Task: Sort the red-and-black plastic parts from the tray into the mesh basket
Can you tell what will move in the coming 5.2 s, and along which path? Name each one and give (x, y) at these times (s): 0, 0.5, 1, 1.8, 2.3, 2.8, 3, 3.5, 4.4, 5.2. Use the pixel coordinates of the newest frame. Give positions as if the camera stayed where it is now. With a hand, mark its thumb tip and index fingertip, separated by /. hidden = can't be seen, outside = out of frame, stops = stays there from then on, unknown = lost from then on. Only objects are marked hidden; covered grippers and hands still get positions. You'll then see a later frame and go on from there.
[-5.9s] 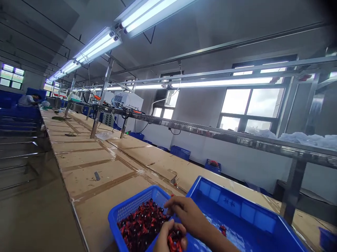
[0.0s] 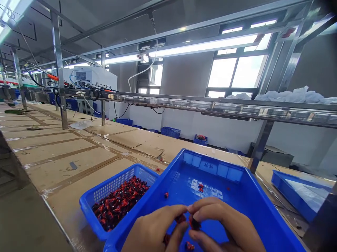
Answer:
handful of red-and-black plastic parts: (180, 220) (183, 210) (179, 218) (167, 225) (179, 239) (171, 218) (170, 210) (184, 233) (167, 234) (170, 240)
left hand: (185, 223)/(191, 211) (184, 213)/(185, 206) (186, 220)/(185, 200) outside/(179, 200) outside/(187, 225) (179, 224)/(186, 199) (182, 207)/(184, 192) (193, 242)/(197, 221) (175, 198)/(171, 176) (177, 208)/(171, 184)
right hand: (194, 233)/(197, 224) (195, 212)/(194, 205) (187, 219)/(188, 212) (195, 200)/(190, 203) outside/(181, 248) (193, 234)/(190, 234) (198, 227)/(194, 222) (182, 202)/(182, 229) outside/(163, 220) outside/(163, 233)

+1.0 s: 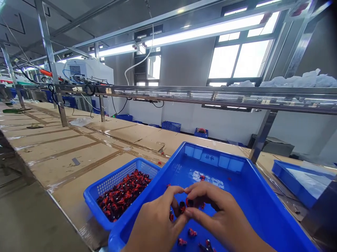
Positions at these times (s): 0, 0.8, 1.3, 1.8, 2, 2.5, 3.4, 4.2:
handful of red-and-black plastic parts: (180, 209) (169, 216) (180, 229) (172, 209) (171, 202) (186, 222) (169, 225) (172, 231)
left hand: (188, 210)/(186, 191) (206, 242)/(180, 192) (191, 242)/(189, 216) (181, 214)/(187, 191) (183, 199)/(185, 184) (195, 231)/(199, 211) (176, 190)/(172, 168) (178, 200)/(172, 177)
right hand: (189, 210)/(189, 203) (196, 191)/(192, 194) (185, 243)/(183, 237) (195, 224)/(191, 224) (200, 217)/(196, 212) (183, 193)/(184, 218) (168, 248)/(165, 212) (174, 251)/(165, 224)

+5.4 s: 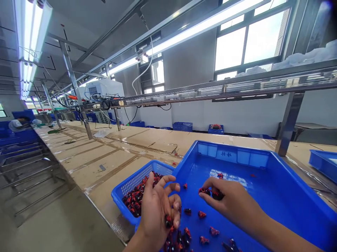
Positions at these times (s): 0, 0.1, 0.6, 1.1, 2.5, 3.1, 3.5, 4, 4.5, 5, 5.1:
handful of red-and-black plastic parts: (178, 241) (178, 241) (178, 241) (178, 241) hidden (205, 204) (197, 212) (186, 211) (180, 213) (178, 214) (177, 215)
left hand: (156, 173)/(173, 177) (156, 173)/(173, 178) (145, 168)/(148, 176) (132, 170)/(136, 175) (138, 172)/(137, 174) (197, 196)/(205, 194) (194, 192)/(199, 200) (189, 184)/(194, 203) (189, 187)/(191, 204) (184, 189)/(188, 203) (182, 189)/(186, 202)
right hand: (202, 195)/(203, 194) (202, 196)/(203, 195) (194, 204)/(198, 207) (131, 170)/(137, 169) (182, 240)/(182, 238) (196, 204)/(192, 199) (200, 207)/(193, 202) (200, 202)/(197, 202) (200, 190)/(203, 195) (203, 187)/(205, 193) (203, 188)/(205, 194)

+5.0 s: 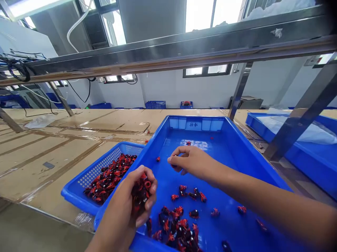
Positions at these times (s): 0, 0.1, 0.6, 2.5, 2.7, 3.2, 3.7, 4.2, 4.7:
handful of red-and-black plastic parts: (141, 194) (140, 195) (131, 189) hidden hidden hidden (140, 188) (140, 202) (145, 207)
left hand: (145, 167)/(151, 179) (144, 167)/(150, 179) (154, 178)/(150, 192) unknown
right hand: (168, 159)/(171, 164) (168, 160)/(171, 165) (159, 177)/(157, 176) (137, 234)/(148, 202) (148, 221)/(157, 180) (152, 178)/(160, 163) (160, 171)/(161, 171) (149, 214)/(147, 198) (157, 215)/(149, 199)

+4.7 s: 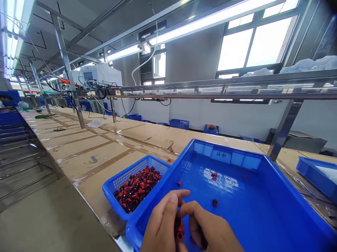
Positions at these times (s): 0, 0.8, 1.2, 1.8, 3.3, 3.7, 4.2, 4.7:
handful of red-and-black plastic parts: (179, 230) (161, 201) (162, 204) (162, 211) (170, 199) (167, 195) (167, 194) (163, 194)
left hand: (175, 198)/(183, 194) (165, 182)/(172, 184) (160, 180)/(171, 183) (159, 179)/(170, 186) (166, 185)/(172, 183) (165, 186)/(170, 182) (166, 187)/(170, 183) (161, 184)/(166, 182)
right hand: (184, 245)/(178, 223) (192, 195)/(195, 187) (151, 164)/(155, 165) (166, 219)/(151, 210) (179, 210)/(175, 199) (185, 219)/(178, 210) (185, 210)/(178, 203) (182, 214)/(176, 209)

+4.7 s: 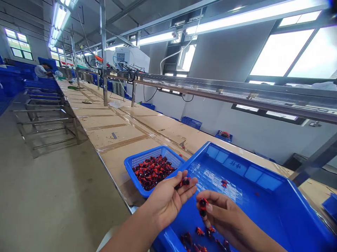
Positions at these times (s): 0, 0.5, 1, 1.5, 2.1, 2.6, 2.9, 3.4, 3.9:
handful of red-and-black plastic parts: (183, 183) (182, 190) (182, 189) hidden hidden hidden hidden hidden hidden
handful of red-and-black plastic parts: (206, 233) (206, 233) (206, 233) (206, 233) (206, 233) (214, 232) (215, 225) (216, 210) (217, 192)
left hand: (182, 173)/(186, 173) (176, 172)/(187, 177) (177, 171)/(189, 177) (156, 137)/(160, 145) (219, 245)/(214, 227) (212, 236)/(203, 223) (205, 210)/(209, 213) (208, 203)/(206, 212) (203, 186)/(214, 202)
right hand: (207, 206)/(198, 200) (207, 206)/(199, 200) (207, 206)/(198, 201) (179, 158)/(176, 151) outside (223, 228)/(226, 225) (183, 234)/(183, 225) outside (209, 191)/(207, 193)

